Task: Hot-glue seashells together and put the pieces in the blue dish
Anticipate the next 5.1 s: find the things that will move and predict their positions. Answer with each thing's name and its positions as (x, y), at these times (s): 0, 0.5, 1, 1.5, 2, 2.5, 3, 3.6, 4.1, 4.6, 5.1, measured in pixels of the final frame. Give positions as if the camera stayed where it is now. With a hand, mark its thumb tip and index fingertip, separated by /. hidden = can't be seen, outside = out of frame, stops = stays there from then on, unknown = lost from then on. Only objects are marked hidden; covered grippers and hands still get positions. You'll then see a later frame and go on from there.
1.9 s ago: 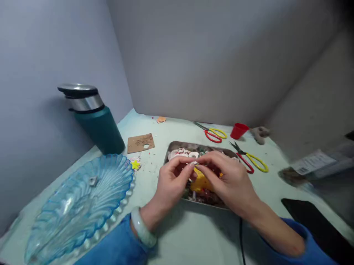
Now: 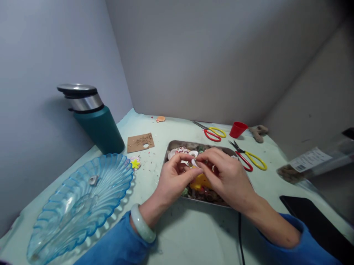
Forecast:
left hand: (202, 168)/(195, 162) (200, 164)/(191, 162) (196, 165)/(191, 160) (196, 164)/(191, 162) (196, 163)/(191, 160) (196, 161)/(192, 158) (194, 161)/(195, 154) (193, 160)/(196, 155) (191, 159)/(194, 150) (197, 161)/(197, 156) (197, 162)/(197, 154)

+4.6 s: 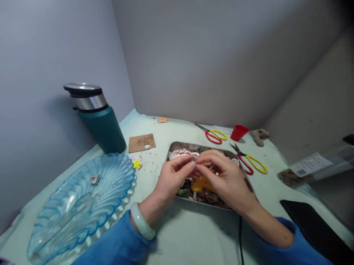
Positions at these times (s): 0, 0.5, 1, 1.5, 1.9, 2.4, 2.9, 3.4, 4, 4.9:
right hand: (200, 165)/(197, 167) (201, 165)/(200, 164) (200, 162)/(200, 160) (198, 163)/(198, 164) stops

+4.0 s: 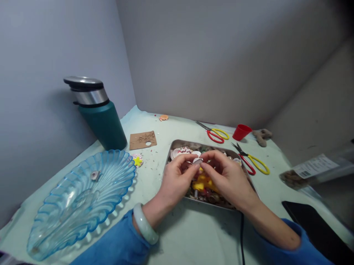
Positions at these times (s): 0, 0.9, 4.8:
yellow hot glue gun: (204, 182) (204, 182) (206, 174)
small white seashell: (197, 161) (196, 160) (192, 155)
left hand: (201, 164)/(199, 158) (198, 162)/(198, 158) (194, 152)/(191, 150)
right hand: (202, 163)/(200, 161) (200, 163)/(199, 163) (216, 183)/(207, 178)

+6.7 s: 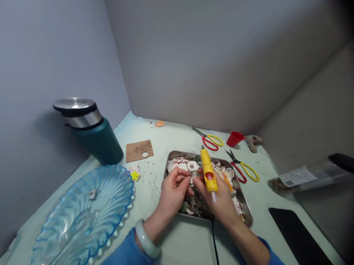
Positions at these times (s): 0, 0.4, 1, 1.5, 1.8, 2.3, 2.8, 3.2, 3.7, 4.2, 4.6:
yellow hot glue gun: (209, 172) (212, 173) (215, 172) (216, 175) (215, 176) (215, 176) (214, 174) (213, 175) (213, 175) (220, 182) (226, 188)
small white seashell: (192, 180) (194, 180) (196, 180) (200, 185) (198, 186) (198, 184) (197, 182) (197, 179) (195, 180) (194, 176) (191, 175)
left hand: (194, 177)/(189, 178) (193, 175)/(191, 178) (194, 177)/(191, 177) (200, 185)/(196, 182) (198, 183)/(199, 179) (200, 184)/(198, 180) (198, 182)/(192, 178) (199, 178)/(191, 178) (196, 178)/(191, 177) (193, 176)/(189, 175) (189, 174)/(187, 173)
right hand: (195, 179)/(199, 175) (198, 180)/(198, 175) (200, 178)/(200, 174) (203, 184)/(201, 175) (201, 184)/(201, 183) (202, 183)/(202, 175) stops

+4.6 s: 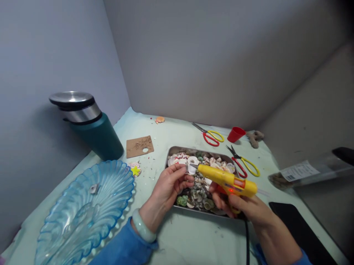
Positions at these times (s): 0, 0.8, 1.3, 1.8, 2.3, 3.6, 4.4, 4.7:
right hand: (228, 196)/(209, 190) (219, 196)/(207, 193) (217, 198)/(208, 196) (220, 195)/(207, 190) (216, 198)/(209, 195) stops

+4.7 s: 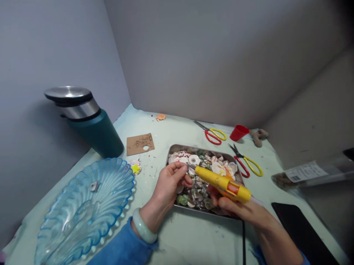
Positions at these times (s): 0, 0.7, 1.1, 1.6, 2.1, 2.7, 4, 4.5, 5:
yellow hot glue gun: (223, 184) (224, 184) (224, 184) (223, 187) (224, 187) (209, 184) (201, 192) stops
small greyish seashell: (187, 166) (187, 167) (188, 167) (187, 167) (187, 167) (184, 165) (189, 168) (183, 173) (182, 172)
left hand: (191, 166)/(188, 168) (191, 166)/(188, 168) (191, 166)/(187, 168) (190, 166)/(186, 167) (190, 167)/(187, 168) (188, 165)/(184, 166) (194, 169)/(189, 173) (195, 171)/(190, 173) (193, 173)/(189, 174)
right hand: (218, 201)/(211, 197) (217, 201)/(210, 197) (218, 201)/(209, 194) (217, 206)/(214, 201) (219, 204)/(214, 200) (211, 191)/(208, 180) (197, 177)/(195, 173) stops

